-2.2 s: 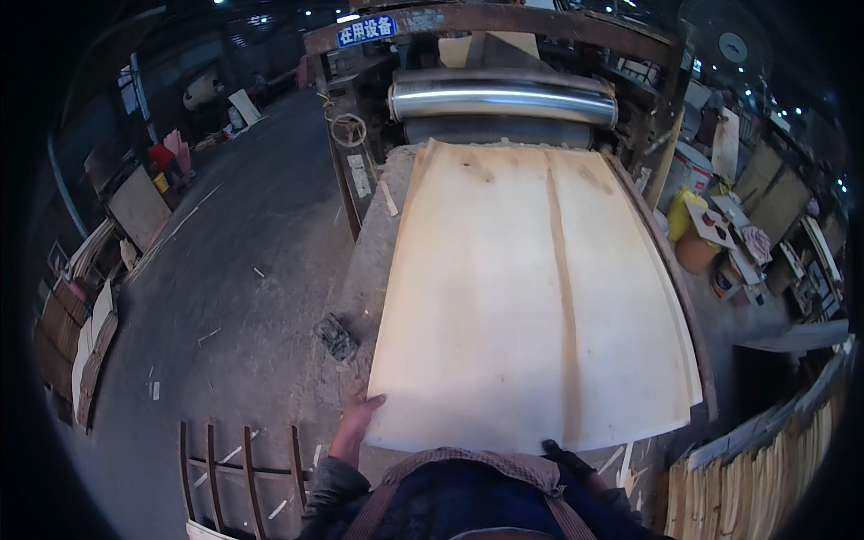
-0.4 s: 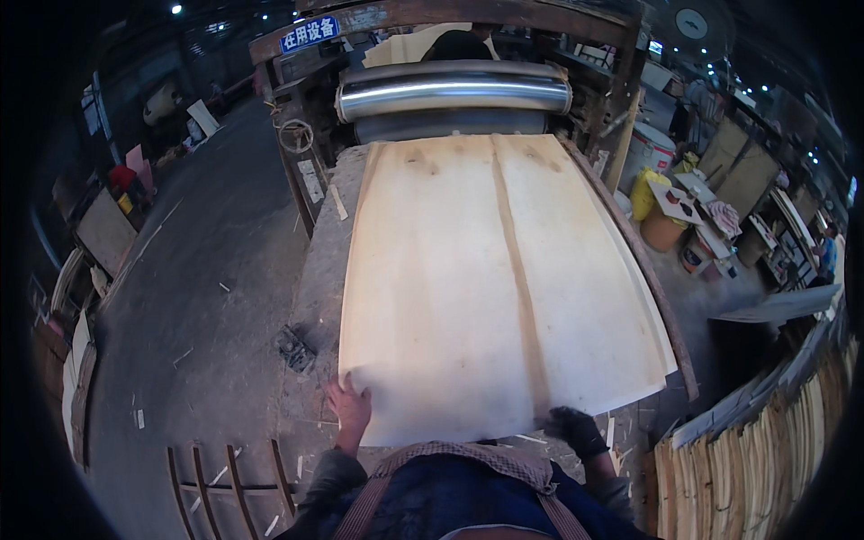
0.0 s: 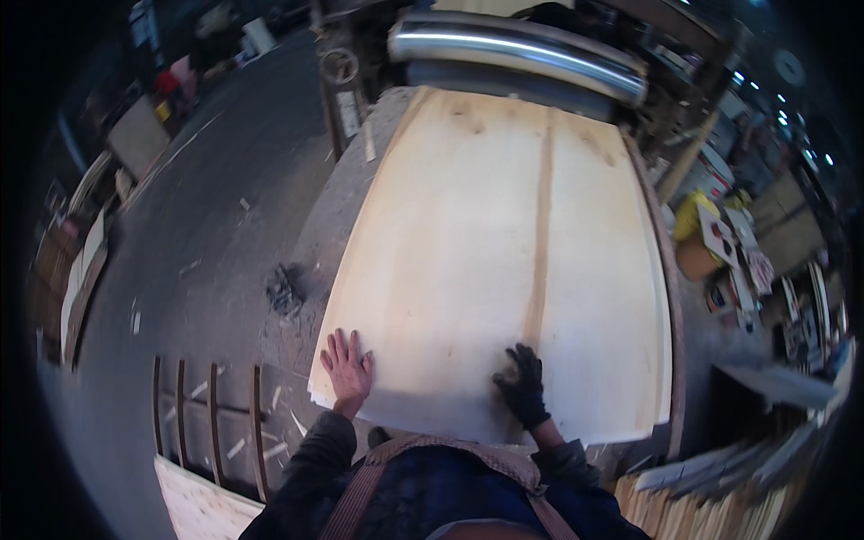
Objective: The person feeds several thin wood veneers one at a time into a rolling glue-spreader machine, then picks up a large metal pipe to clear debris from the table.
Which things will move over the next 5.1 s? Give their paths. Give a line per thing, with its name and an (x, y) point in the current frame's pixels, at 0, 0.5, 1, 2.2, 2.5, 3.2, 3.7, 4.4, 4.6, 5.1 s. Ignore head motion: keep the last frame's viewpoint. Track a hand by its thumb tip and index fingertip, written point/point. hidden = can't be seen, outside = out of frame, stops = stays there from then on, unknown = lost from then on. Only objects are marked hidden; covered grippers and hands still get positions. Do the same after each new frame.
pale veneer sheet with a brown stripe: (499, 250) (458, 308) (482, 348) (482, 348) (482, 348) (482, 348) (482, 348) hidden hidden hidden
knotty veneer sheet with three dark streaks: (203, 506) (203, 506) (203, 506) outside outside hidden hidden outside outside (314, 479)
left hand: (367, 358)/(352, 335) (364, 384)/(345, 369) outside outside outside outside outside (253, 481)/(247, 467) (224, 437)/(223, 428) outside
right hand: (501, 379)/(514, 356) (509, 363)/(515, 342) (397, 477)/(383, 461) (277, 534)/(283, 530) outside outside outside outside outside (498, 450)/(505, 438)

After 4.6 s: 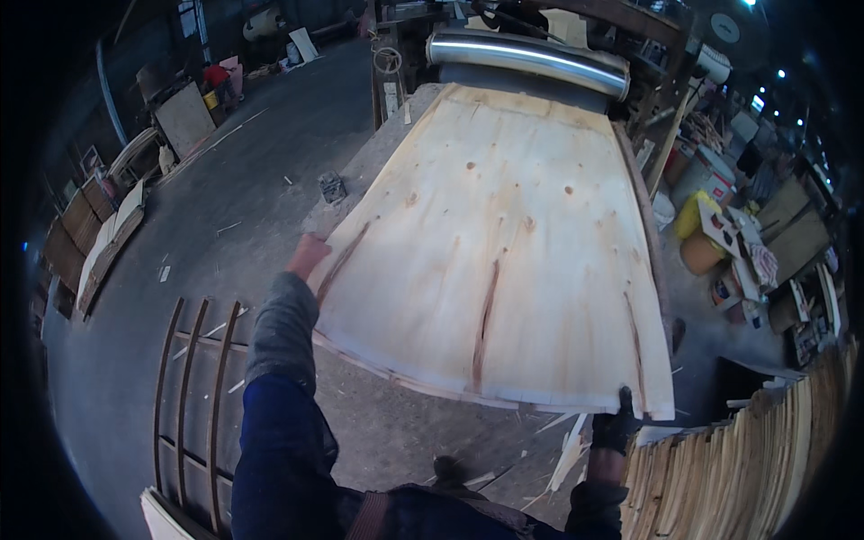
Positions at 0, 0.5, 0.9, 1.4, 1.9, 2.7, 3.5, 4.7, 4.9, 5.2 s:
knotty veneer sheet with three dark streaks: (506, 236) (484, 221) (413, 299) (413, 299) (413, 299) (413, 299) (413, 299) hidden hidden hidden
pale veneer sheet with small ringed knots: (165, 521) (165, 521) (165, 521) (165, 521) outside outside hidden (616, 206) (616, 194) (627, 165)
left hand: (326, 249)/(326, 242) (281, 492)/(282, 486) outside outside outside outside outside (475, 315)/(469, 297) (480, 344)/(478, 341) (554, 269)/(557, 272)
right hand: (628, 388)/(630, 377) (594, 306)/(599, 296) (352, 499)/(344, 499) outside outside outside unknown

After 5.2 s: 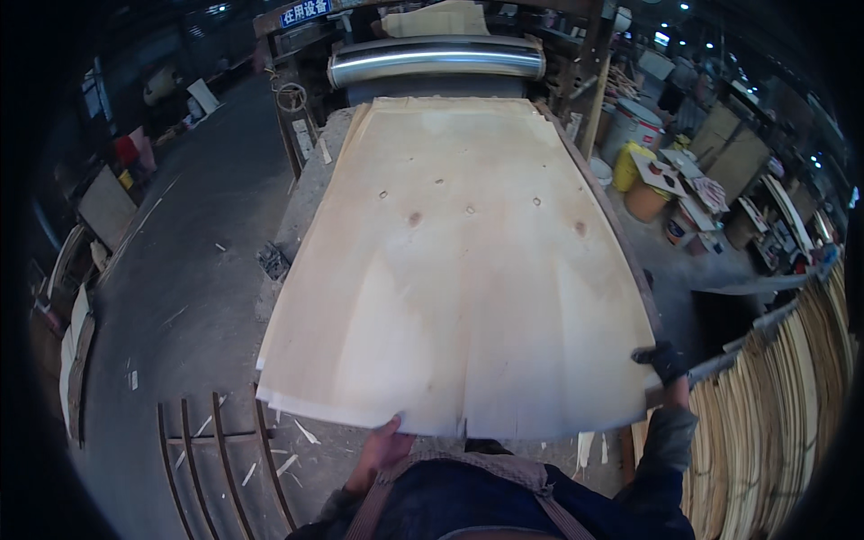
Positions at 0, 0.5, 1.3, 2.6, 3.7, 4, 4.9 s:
pale veneer sheet with small ringed knots: (462, 250) (467, 201) (413, 178) (430, 100) hidden hidden hidden
pale veneer sheet with round brown knots: hidden hidden hidden (451, 218) (454, 153) (431, 126) (431, 126)
pale veneer sheet with round brown knots: hidden hidden hidden hidden (459, 260) (445, 213) (414, 129)
left hand: (399, 414)/(410, 406) (423, 346)/(429, 348) (302, 289)/(304, 276) (334, 306)/(324, 292) (323, 312)/(307, 294) (318, 303)/(311, 296) (301, 299)/(296, 286)
right hand: (642, 354)/(641, 349) (635, 284)/(637, 279) (515, 334)/(505, 358) (439, 295)/(427, 292) (462, 226)/(454, 228) (439, 251)/(431, 246) (467, 283)/(459, 292)

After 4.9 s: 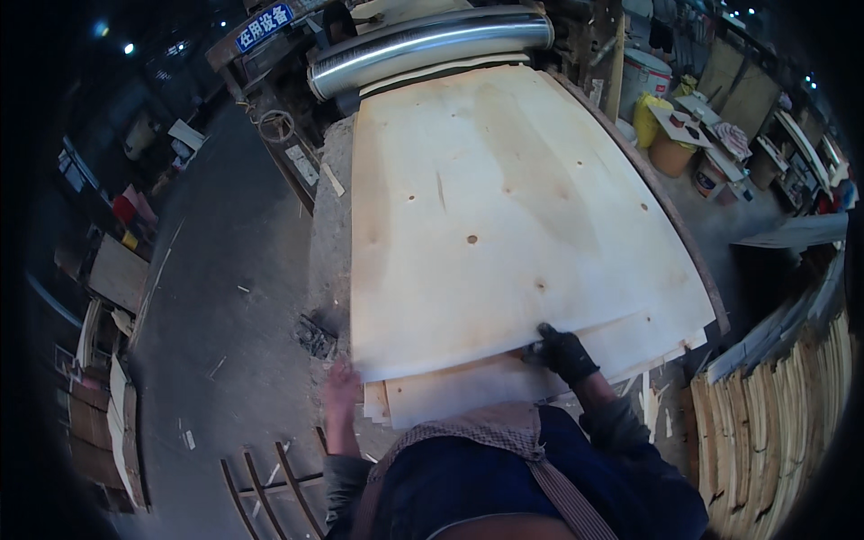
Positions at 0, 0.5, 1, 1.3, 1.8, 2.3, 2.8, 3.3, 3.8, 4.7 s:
knotty veneer sheet with three dark streaks: hidden hidden hidden hidden (507, 368) (516, 306) (493, 263) (476, 235) (477, 160) (426, 83)
pale veneer sheet with round brown knots: (499, 216) (494, 149) (408, 114) (408, 114) hidden hidden hidden hidden hidden hidden
pale veneer sheet with an oval knot: (513, 381) (528, 311) (502, 270) (480, 255) (516, 200) (483, 146) (448, 103) (448, 103) hidden hidden
veneer sheet with broad tan bands: hidden hidden hidden hidden hidden hidden hidden hidden (523, 327) (478, 258)
left hand: (357, 377)/(346, 360) (397, 391)/(379, 370) (396, 374)/(386, 348) (362, 374)/(356, 348) (383, 367)/(364, 348) (376, 377)/(360, 365) (357, 362)/(352, 341) (356, 378)/(351, 359) (386, 381)/(362, 369) (349, 377)/(340, 345)
right hand: (542, 326)/(534, 336) (499, 260)/(491, 255) (538, 378)/(524, 388) (566, 380)/(554, 385) (557, 310)/(548, 320) (504, 254)/(492, 254) (529, 372)/(518, 382) (565, 362)/(561, 373) (512, 255)/(507, 254) (565, 384)/(558, 389)

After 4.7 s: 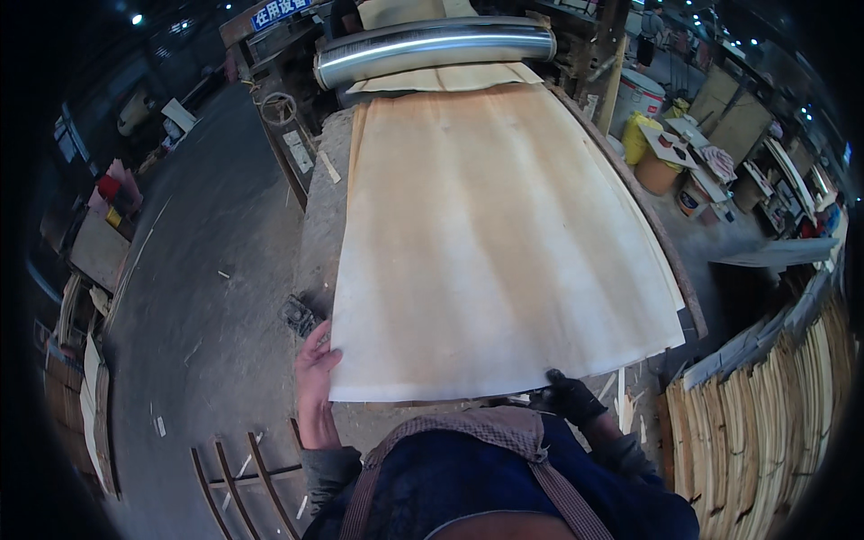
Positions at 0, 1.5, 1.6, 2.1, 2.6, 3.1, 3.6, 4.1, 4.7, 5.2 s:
pale veneer sheet with a brown stripe: hidden hidden hidden hidden (519, 338) (498, 271) (485, 237) (482, 228) (501, 183) (457, 130)
veneer sheet with broad tan bands: (486, 236) (448, 78) (448, 78) hidden hidden hidden hidden hidden hidden hidden
veneer sheet with orange-brown streaks: hidden (495, 239) (494, 235) (509, 214) (484, 182) (458, 135) (458, 135) hidden hidden hidden
pale veneer sheet with a tan stripe: hidden hidden hidden hidden hidden hidden hidden hidden (494, 336) (498, 274)
left hand: (342, 355)/(334, 322) (367, 360)/(359, 331) (365, 364)/(359, 334) (371, 347)/(361, 325) (362, 319)/(354, 311) (374, 361)/(350, 347) (350, 337)/(349, 331) (363, 351)/(353, 344) (366, 360)/(345, 350) (354, 373)/(333, 363)
right hand: (551, 375)/(544, 380) (563, 379)/(552, 388) (566, 376)/(557, 383) (569, 337)/(558, 340) (535, 276)/(530, 284) (488, 258)/(480, 257) (508, 362)/(498, 370) (545, 364)/(538, 368) (524, 286)/(509, 285) (479, 310)/(468, 308)

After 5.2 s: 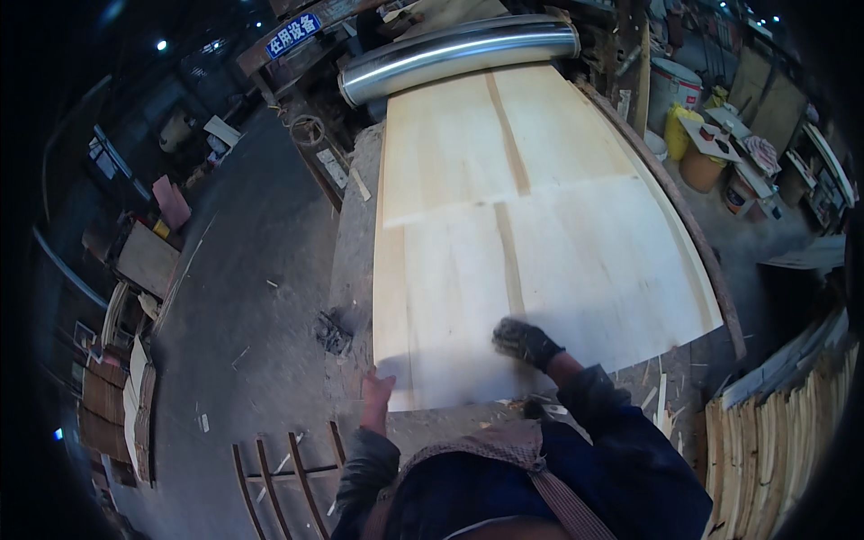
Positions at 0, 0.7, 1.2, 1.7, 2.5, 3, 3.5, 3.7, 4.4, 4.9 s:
long rusty metal pipe: (678, 201) (678, 201) (678, 201) (678, 201) (678, 201) (678, 201) (678, 201) (678, 201) (678, 201) (701, 203)
pale veneer sheet with a tan stripe: (533, 290) (524, 247) (541, 234) (536, 226) (501, 141) (501, 141) hidden hidden hidden hidden
veneer sheet with three tan stripes: hidden hidden hidden hidden (524, 285) (504, 260) (524, 217) (522, 184) (523, 93) (523, 93)
left hand: (391, 376)/(373, 366) (397, 353)/(390, 345) (405, 341)/(407, 338) (389, 351)/(390, 344) (392, 356)/(387, 345) (381, 322)/(382, 314) (402, 321)/(402, 315) (397, 321)/(383, 308) (433, 374)/(420, 359) (460, 394)/(450, 383)
right hand: (514, 325)/(504, 321) (552, 383)/(543, 391) (531, 388)/(526, 376) (508, 395)/(503, 386) (510, 339)/(500, 339) (574, 371)/(567, 380) (571, 354)/(568, 357) (560, 306)/(556, 308) (697, 316)/(720, 296) (721, 362)/(742, 344)

